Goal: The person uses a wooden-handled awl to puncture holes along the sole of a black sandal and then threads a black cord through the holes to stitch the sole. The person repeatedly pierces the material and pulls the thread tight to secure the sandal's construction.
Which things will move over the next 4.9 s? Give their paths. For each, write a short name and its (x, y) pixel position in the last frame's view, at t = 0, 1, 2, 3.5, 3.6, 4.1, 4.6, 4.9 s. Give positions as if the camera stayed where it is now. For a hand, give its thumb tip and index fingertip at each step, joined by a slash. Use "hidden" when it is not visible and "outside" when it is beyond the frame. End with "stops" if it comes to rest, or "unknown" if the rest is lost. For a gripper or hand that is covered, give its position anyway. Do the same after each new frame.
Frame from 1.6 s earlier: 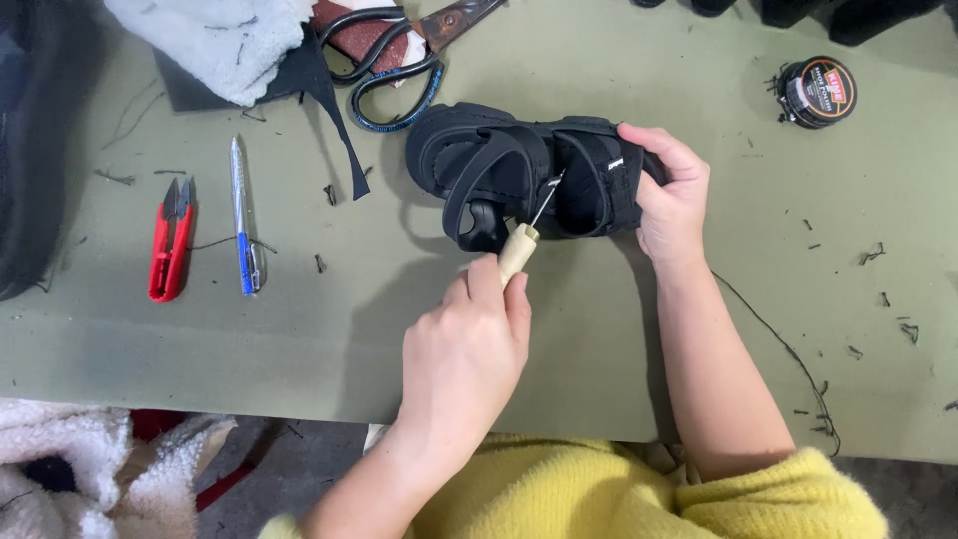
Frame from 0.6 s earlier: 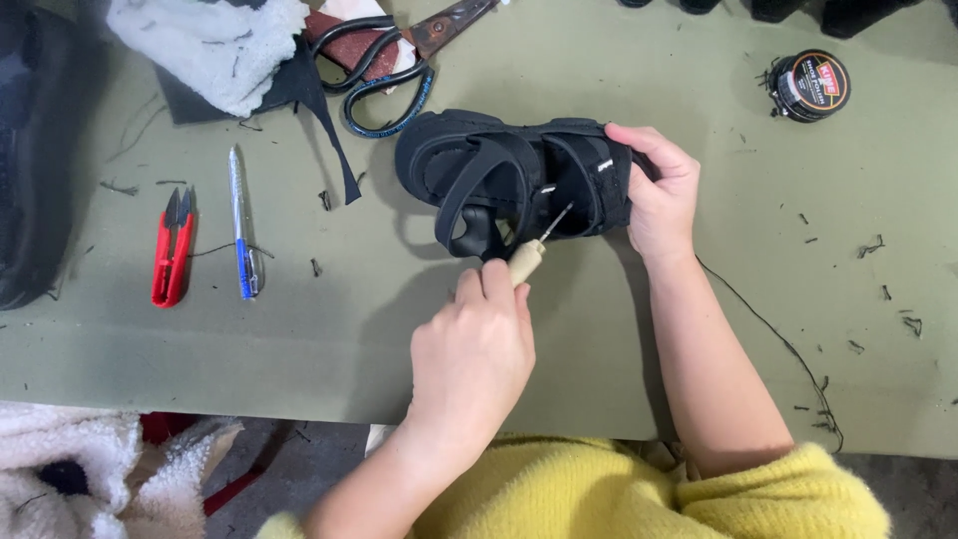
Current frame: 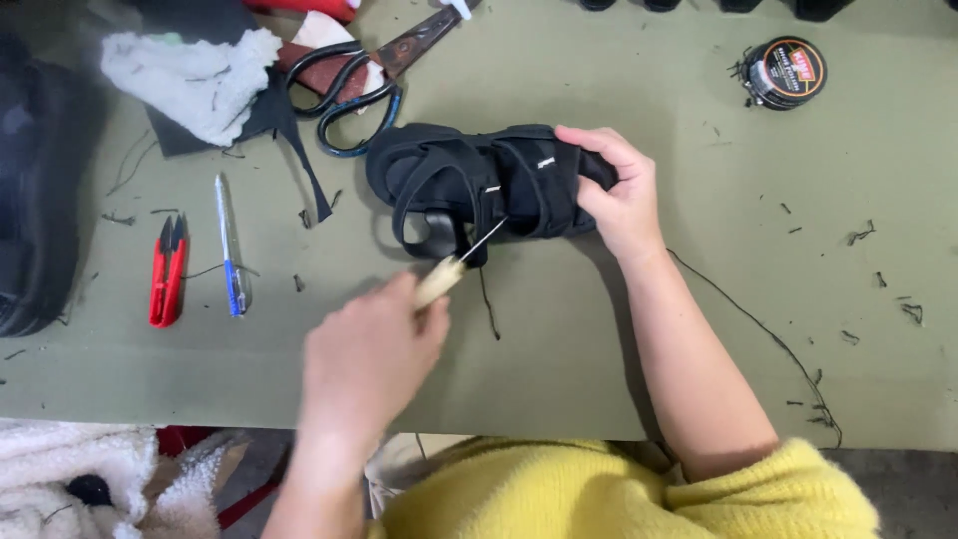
black sandal: (486, 183) (496, 161) (495, 188) (497, 231) stops
wooden-handled awl: (446, 274) (543, 168) (438, 177) (484, 274) (487, 277) (451, 284) (490, 269) (494, 272)
left hand: (444, 314)/(417, 329) (510, 217)/(508, 192) (467, 221)/(448, 218) (490, 295)/(447, 296) (494, 302)/(449, 303) (453, 306)/(410, 331) (494, 289)/(450, 304) (496, 289)/(456, 306)
right hand: (563, 177)/(558, 137) (547, 178)/(564, 142) (539, 171)/(547, 145) (558, 189)/(542, 170) (558, 188)/(542, 169) (553, 185)/(541, 168) (560, 191)/(544, 171) (560, 191)/(544, 171)

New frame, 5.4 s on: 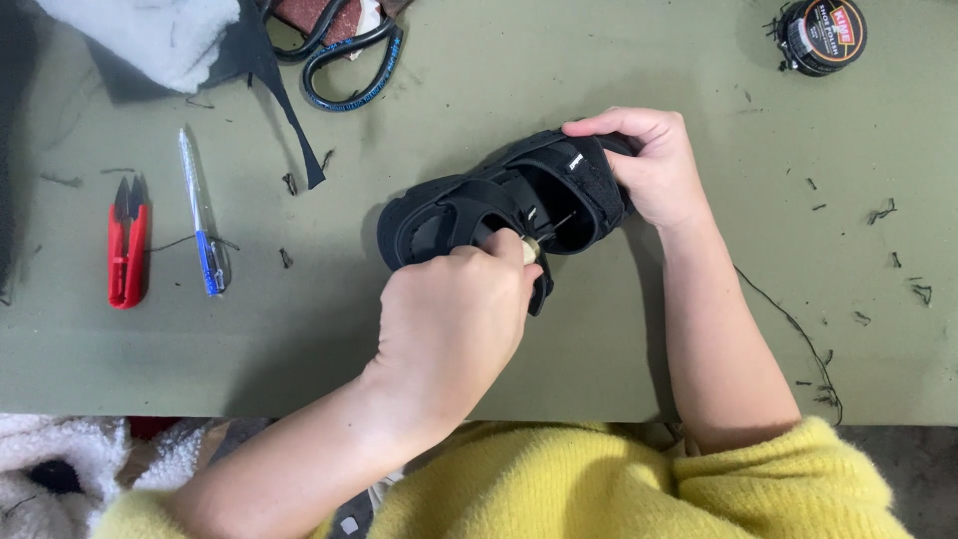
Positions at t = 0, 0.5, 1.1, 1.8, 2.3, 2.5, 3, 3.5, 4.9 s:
wooden-handled awl: (528, 249) (519, 234) (514, 237) (511, 236) (508, 219) (515, 219) (519, 217) (512, 217) (499, 228)
long black cord: (793, 322) (666, 213) (567, 113) stops
left hand: (526, 271)/(487, 283) (516, 253)/(476, 272) (454, 279)/(466, 265) (514, 253)/(474, 277) (517, 239)/(474, 261) (518, 236)/(477, 257) (520, 234)/(487, 255) (520, 234)/(478, 249) (510, 249)/(471, 267)
right hand: (576, 151)/(568, 130) (631, 108)/(628, 119) (567, 177)/(586, 194) (562, 183)/(612, 189) (575, 179)/(591, 197) (572, 176)/(590, 196) (573, 169)/(583, 188) (570, 175)/(575, 184) (581, 189)/(561, 174)

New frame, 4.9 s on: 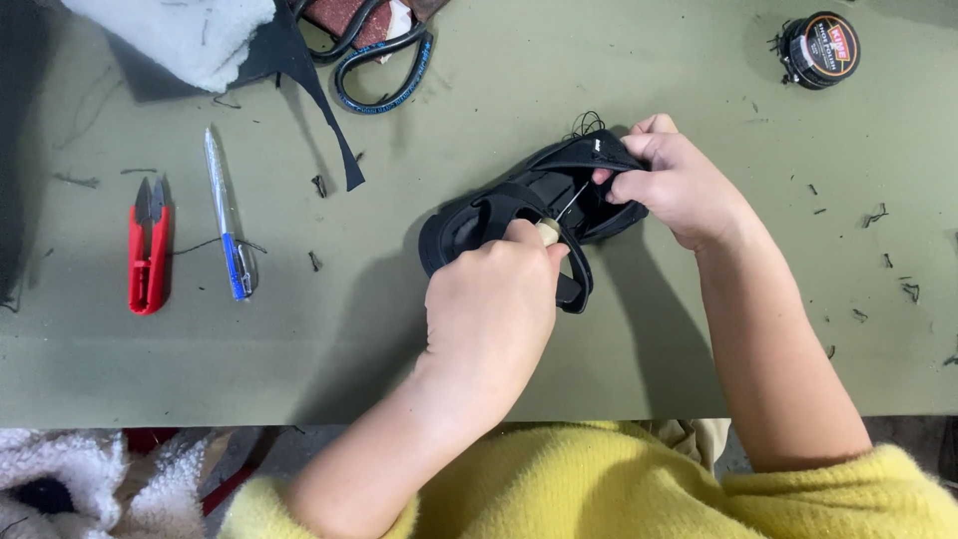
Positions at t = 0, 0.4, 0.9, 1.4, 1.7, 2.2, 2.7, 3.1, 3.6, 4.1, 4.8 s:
black sandal: (531, 202) (531, 202) (531, 200) (540, 197) (546, 208) (581, 230) (610, 251) (610, 260) (607, 264) (600, 264) (599, 263)
wooden-handled awl: (546, 231) (544, 228) (542, 224) (546, 226) (439, 187) (520, 157) (559, 264) (560, 275) stops
long black cord: (587, 120) (587, 121) (588, 120) (586, 123) (793, 304) (793, 304) (793, 304) (823, 308) (635, 184) (695, 283) (625, 172)
left hand: (555, 251)/(519, 269) (552, 245)/(511, 260) (544, 243)/(506, 246) (549, 236)/(512, 252) (423, 188)/(474, 214) (541, 185)/(527, 129) (543, 268)/(576, 196) (547, 280)/(577, 213) (549, 278)/(577, 221) (548, 278)/(572, 226) (543, 272)/(574, 210)
right hand: (616, 194)/(596, 180) (615, 193)/(594, 177) (597, 204)/(596, 182) (577, 200)/(594, 179) (584, 187)/(591, 173) (643, 262)/(643, 209) (715, 225)/(687, 241) (696, 209)/(658, 181) (674, 164)/(663, 147) (692, 183)/(668, 195) (652, 201)/(655, 210)

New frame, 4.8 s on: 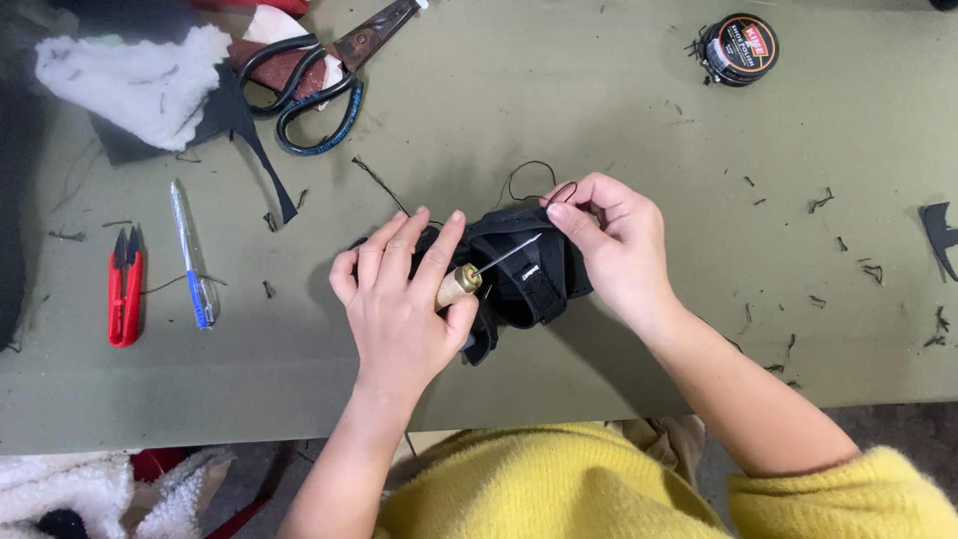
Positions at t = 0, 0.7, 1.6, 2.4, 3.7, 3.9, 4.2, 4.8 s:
wooden-handled awl: (463, 281) (457, 255) (461, 265) (462, 271) (466, 270) (467, 270) (466, 281) (466, 291)
long black cord: (551, 183) (553, 130) (531, 169) (549, 161) (572, 123) (566, 117) (556, 162) (541, 192)
left hand: (451, 280)/(463, 220) (435, 263)/(455, 200) (446, 266)/(462, 212) (443, 271)/(464, 213) (447, 265)/(473, 215) (447, 266)/(473, 216) (455, 272)/(474, 225) (455, 279)/(476, 232)
right hand: (550, 206)/(554, 214) (581, 122)/(592, 146) (545, 204)/(544, 193) (581, 156)/(586, 174) (621, 111)/(627, 134) (610, 102)/(613, 125) (628, 74)/(639, 91) (546, 180)/(533, 156)

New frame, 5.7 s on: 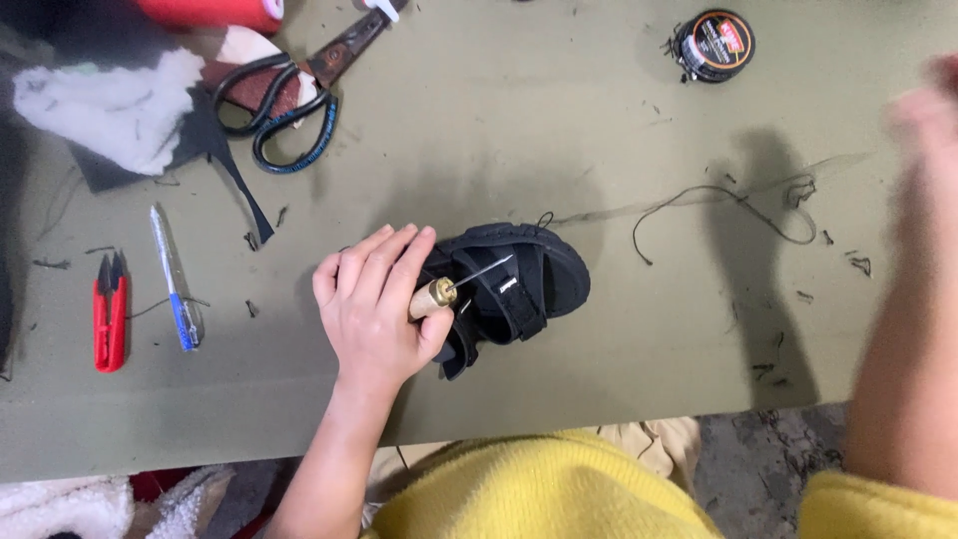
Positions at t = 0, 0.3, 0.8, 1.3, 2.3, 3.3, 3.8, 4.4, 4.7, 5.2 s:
black sandal: (479, 284) (481, 296) (489, 288) (460, 283) (460, 259) (449, 260) (450, 275) (453, 286) (447, 293) (430, 302)
wooden-handled awl: (437, 295) (427, 280) (446, 303) (418, 413) (374, 370) (361, 313) (408, 327) (434, 365) (433, 379) (445, 395)
left hand: (428, 291)/(432, 235) (435, 277)/(425, 217) (451, 290)/(463, 280) (477, 358)/(472, 392) (438, 358)/(439, 372) (399, 296)/(404, 290) (417, 337)/(424, 323) (453, 350)/(456, 354) (453, 357)/(451, 371) (442, 361)/(456, 359)
right hand: (833, 121)/(884, 79) (547, 286)/(536, 194) (531, 292)/(534, 260) (531, 281)/(529, 247) (527, 250)/(531, 215) (510, 258)/(527, 182) (519, 278)/(539, 185) (510, 295)/(537, 208) (502, 301)/(524, 223) (512, 317)/(511, 267)

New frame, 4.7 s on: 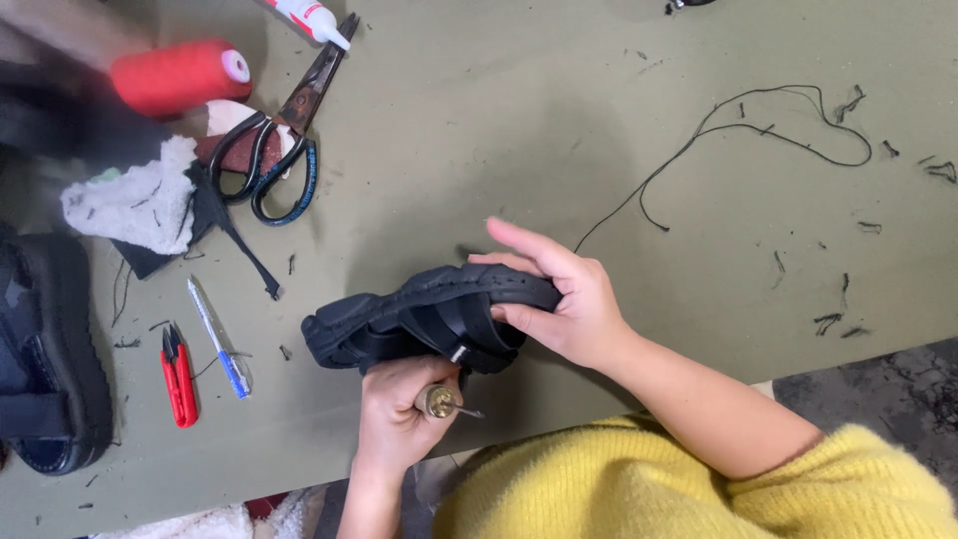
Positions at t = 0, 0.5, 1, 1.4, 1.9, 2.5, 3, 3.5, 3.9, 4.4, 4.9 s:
black sandal: (433, 316) (424, 325) (436, 328) (432, 325) (435, 329) (433, 330) (434, 331) stops
wooden-handled awl: (439, 401) (458, 412) (464, 408) (462, 405) (460, 402) (459, 400) (462, 400) (464, 402) (466, 402) (478, 412) (473, 406)
long black cord: (716, 129) (716, 129) (697, 133) (701, 133) (703, 134) (704, 135) (703, 134) (701, 136) (700, 135) (685, 147) (686, 148)
left hand: (455, 376)/(456, 390) (451, 379)/(463, 375) (462, 379)/(469, 377) (462, 380)/(464, 379) (466, 380)/(464, 375) (466, 378)/(463, 385) (468, 380)/(465, 381) (464, 381)/(467, 388) (467, 382)/(469, 382) (469, 400)/(479, 397) (474, 390)/(477, 397)
right hand: (490, 313)/(492, 230) (503, 327)/(491, 278) (542, 289)/(555, 290) (529, 285)/(510, 267) (564, 285)/(581, 297) (571, 299)/(596, 314) (574, 297)/(595, 313) (574, 301)/(593, 313) (575, 298)/(590, 309) (588, 325)/(614, 338) (597, 327)/(600, 331)

